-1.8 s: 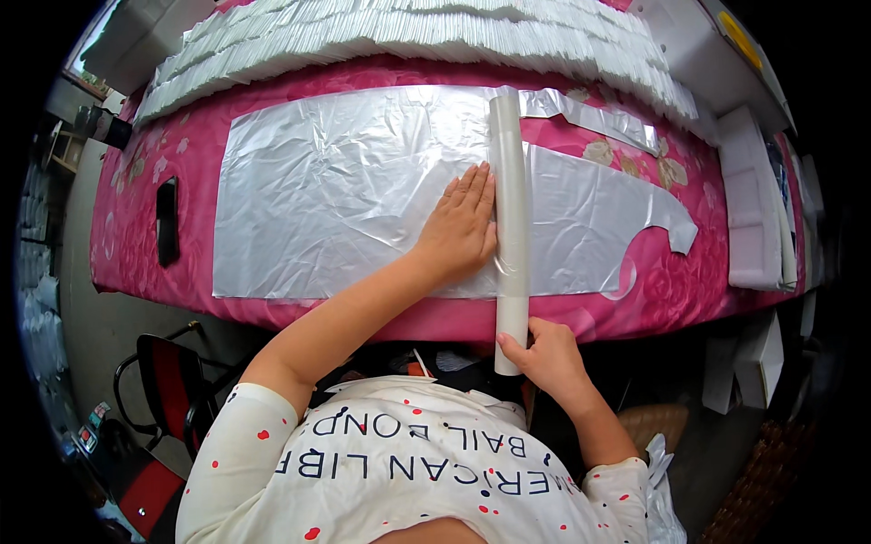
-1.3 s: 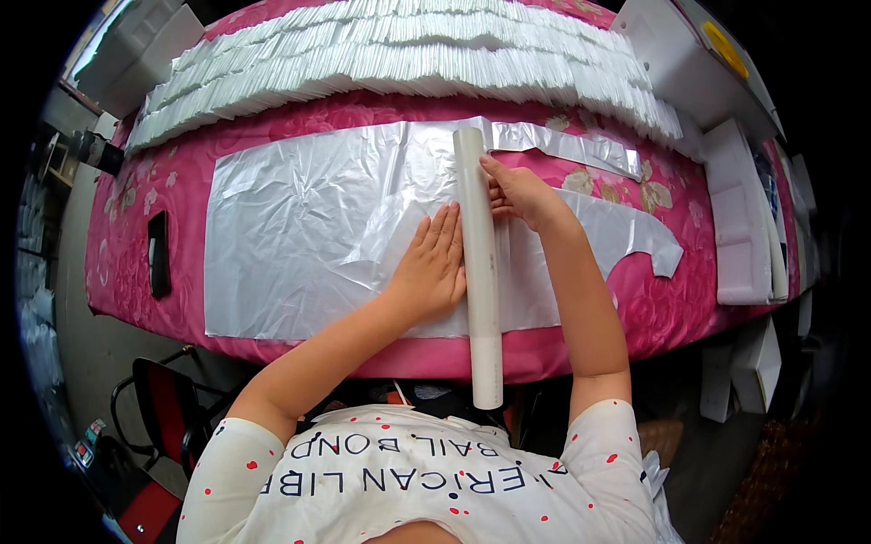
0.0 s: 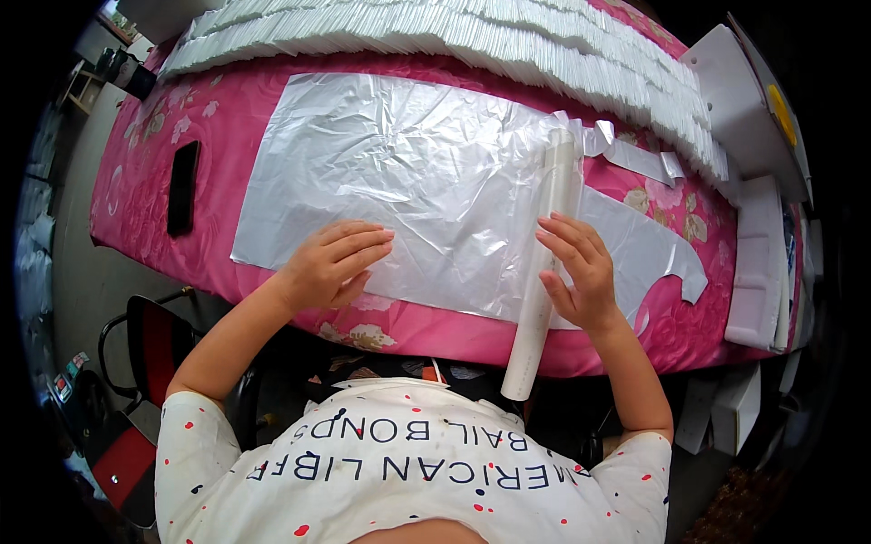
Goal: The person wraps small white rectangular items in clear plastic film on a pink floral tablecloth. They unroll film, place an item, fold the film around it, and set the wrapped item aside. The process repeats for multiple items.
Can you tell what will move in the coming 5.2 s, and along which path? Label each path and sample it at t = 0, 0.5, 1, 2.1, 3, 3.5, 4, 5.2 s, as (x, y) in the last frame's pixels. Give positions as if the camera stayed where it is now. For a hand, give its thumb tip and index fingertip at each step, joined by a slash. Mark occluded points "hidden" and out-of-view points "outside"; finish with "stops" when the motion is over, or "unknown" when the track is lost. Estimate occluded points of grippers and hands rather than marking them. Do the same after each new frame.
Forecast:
white plastic tube: (542, 265) (447, 234) (316, 214) (393, 207) (428, 226) (417, 270) (399, 287) (448, 255)
translucent white plastic apron sheet: (415, 190) (383, 193) (308, 196) (396, 178) (445, 192) (442, 244) (425, 260) (474, 219)
left hand: (361, 267)/(389, 249) (273, 220)/(284, 190) (228, 294)/(227, 266) (357, 349)/(388, 325) (376, 272)/(410, 288) (369, 346)/(369, 344) (355, 360)/(358, 355) (410, 270)/(428, 230)
right hand: (537, 270)/(541, 234) (350, 370)/(326, 312) (319, 234)/(301, 190) (376, 165)/(376, 145) (419, 187)/(427, 170) (542, 139)/(539, 133) (497, 176)/(494, 184) (546, 141)/(543, 145)

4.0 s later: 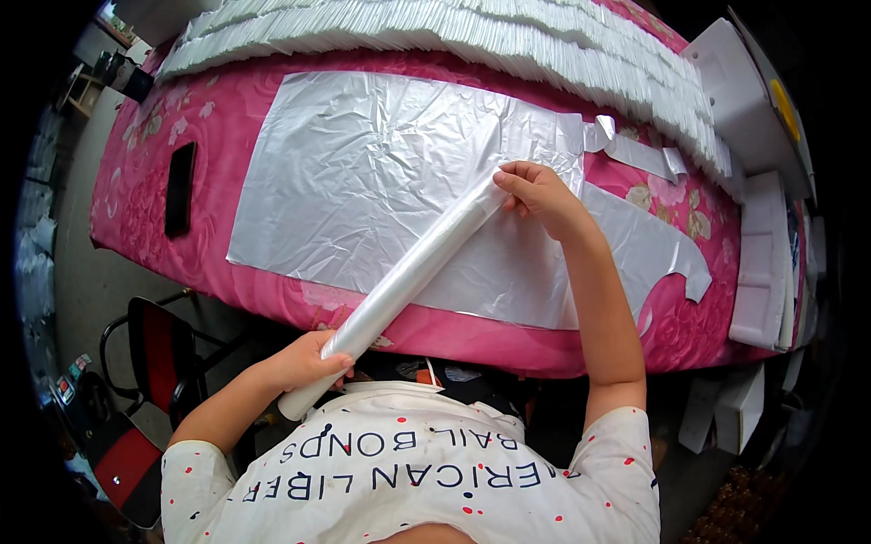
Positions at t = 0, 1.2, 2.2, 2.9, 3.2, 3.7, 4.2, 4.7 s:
white plastic tube: (397, 288) (446, 255) (509, 220) (483, 171) (493, 132) stops
translucent white plastic apron sheet: (422, 261) (473, 218) (471, 234) (471, 234) (471, 234) (473, 258) (494, 224) (490, 208)
left hand: (352, 362)/(356, 356) (407, 271)/(426, 230) (450, 362)/(470, 292) (443, 346)/(476, 319) (418, 354)/(447, 335) (431, 372)/(470, 276) (469, 297)/(474, 225) (477, 297)/(478, 229)
right hand: (496, 175)/(493, 182) (547, 139)/(544, 143) (523, 254)/(523, 210) (508, 191)/(495, 155) (502, 225)/(474, 202) (490, 292)/(478, 270) (499, 235)/(499, 252) (494, 234)/(499, 247)

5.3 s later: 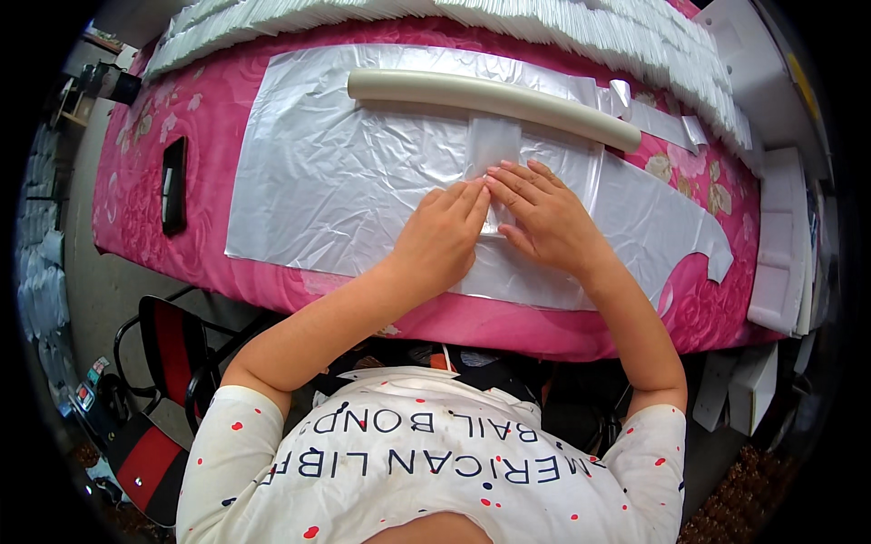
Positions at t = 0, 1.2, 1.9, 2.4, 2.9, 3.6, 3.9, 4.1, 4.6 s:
white plastic tube: (499, 98) (499, 98) (499, 98) (499, 98) (499, 98) (499, 98) (499, 98) (499, 104) (521, 210)
translucent white plastic apron sheet: (494, 177) (486, 201) (485, 206) (385, 290) (617, 223) (751, 144) hidden hidden hidden
left hand: (464, 232)/(486, 189) (470, 215)/(451, 145) (508, 258)/(478, 164) (355, 332)/(366, 329) (416, 314)/(421, 262) (404, 307)/(402, 247) (420, 305)/(412, 246) (429, 303)/(424, 239) (360, 215)/(338, 150)
right hand: (511, 224)/(488, 181) (503, 210)/(511, 228) (515, 229)/(535, 213) (348, 316)/(352, 254) (609, 238)/(611, 227) (749, 148)/(758, 151) (660, 135)/(670, 111) (539, 144)/(537, 101) (517, 270)/(548, 220)

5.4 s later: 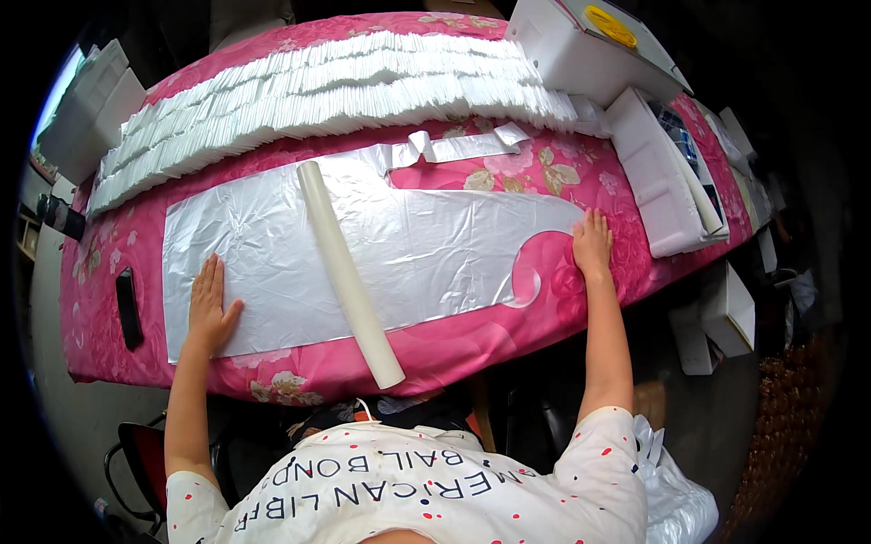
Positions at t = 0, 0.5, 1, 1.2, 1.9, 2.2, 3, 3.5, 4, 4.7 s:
white plastic tube: (344, 272) (344, 272) (381, 277) (379, 277) (380, 279) (384, 279) (380, 274) (380, 274) (380, 274) (370, 279)
translucent white plastic apron sheet: (357, 252) (357, 252) (343, 256) (339, 254) (318, 265) (303, 260) (300, 259) (299, 263) (294, 256) (260, 262)
right hand: (574, 227)/(590, 209) (437, 257)/(442, 222) (575, 229)/(578, 224) (518, 238)/(525, 235) (388, 375)/(412, 351) (391, 371)/(413, 367) (374, 159)/(374, 174) (552, 117)/(548, 113) (206, 272)/(208, 249) (377, 288)/(359, 246)

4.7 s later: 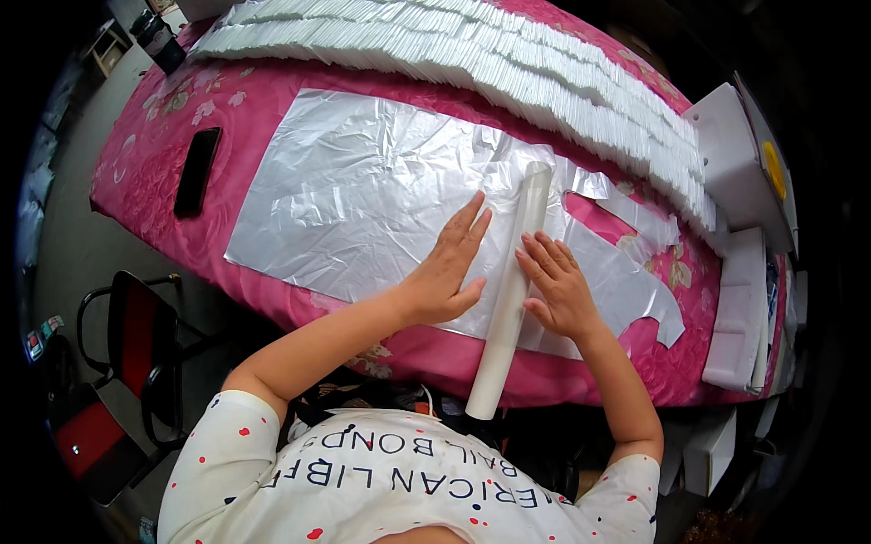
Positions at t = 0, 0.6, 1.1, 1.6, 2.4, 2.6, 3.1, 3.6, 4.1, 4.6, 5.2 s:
white plastic tube: (513, 288) (301, 225) (271, 218) (380, 232) (402, 320) (400, 322) (381, 382) (479, 270) (499, 238) (601, 231) (488, 213)
translucent white plastic apron sheet: (395, 204) (313, 197) (278, 178) (401, 191) (430, 293) (429, 294) (570, 259) (507, 252) stops
left hand: (477, 280)/(488, 209) (217, 288)/(224, 251) (261, 319)/(272, 286) (340, 304)/(351, 289) (363, 378)/(366, 374) (359, 384)/(363, 373) (326, 415)/(335, 393) (466, 334)/(491, 305) (450, 395)/(487, 336) (446, 395)/(486, 338) (452, 379)/(483, 353)
right hand: (515, 300)/(514, 249) (309, 244)/(298, 208) (251, 179)/(293, 144) (353, 211)/(379, 193) (499, 224)/(497, 232) (501, 233)/(500, 241) (641, 219)/(638, 221) (553, 185)/(549, 190) (568, 188)/(569, 168) (607, 281)/(617, 246) (528, 233)/(515, 202)

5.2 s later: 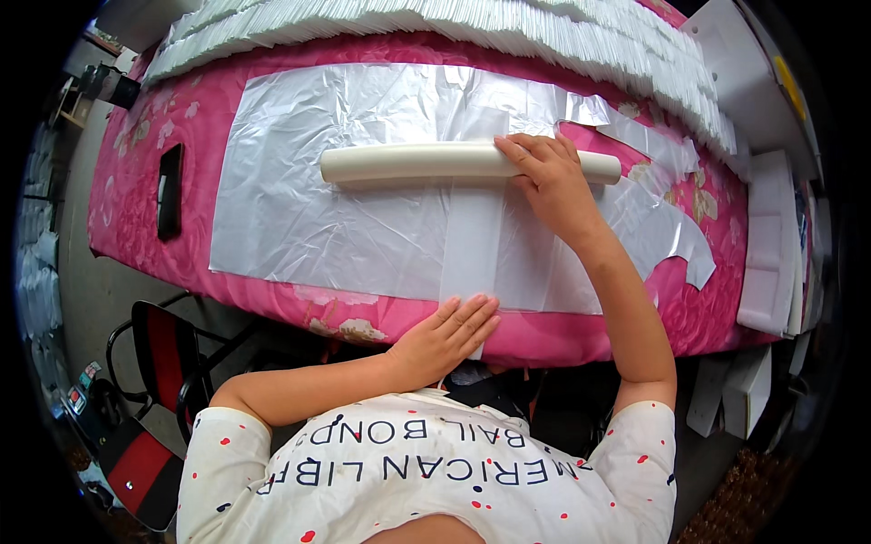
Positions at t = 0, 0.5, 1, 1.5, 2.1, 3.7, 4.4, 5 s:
white plastic tube: (472, 160) (470, 111) stops
translucent white plastic apron sheet: (475, 220) (475, 220) (474, 253) (485, 193) (481, 194) (473, 216) (470, 219) (428, 245)
left hand: (462, 349)/(493, 317) (440, 357)/(467, 334) (452, 329)/(474, 269) (475, 268)/(470, 199) (466, 259)/(475, 206) (465, 253)/(482, 206) (499, 278)/(475, 191) (383, 340)/(391, 334)
right hand: (523, 176)/(500, 143) (511, 252)/(475, 222) (500, 283)/(484, 260) (497, 223)/(503, 238) (501, 237)/(489, 197) (495, 219)/(504, 242) (499, 246)/(513, 244) (395, 271)/(403, 215)

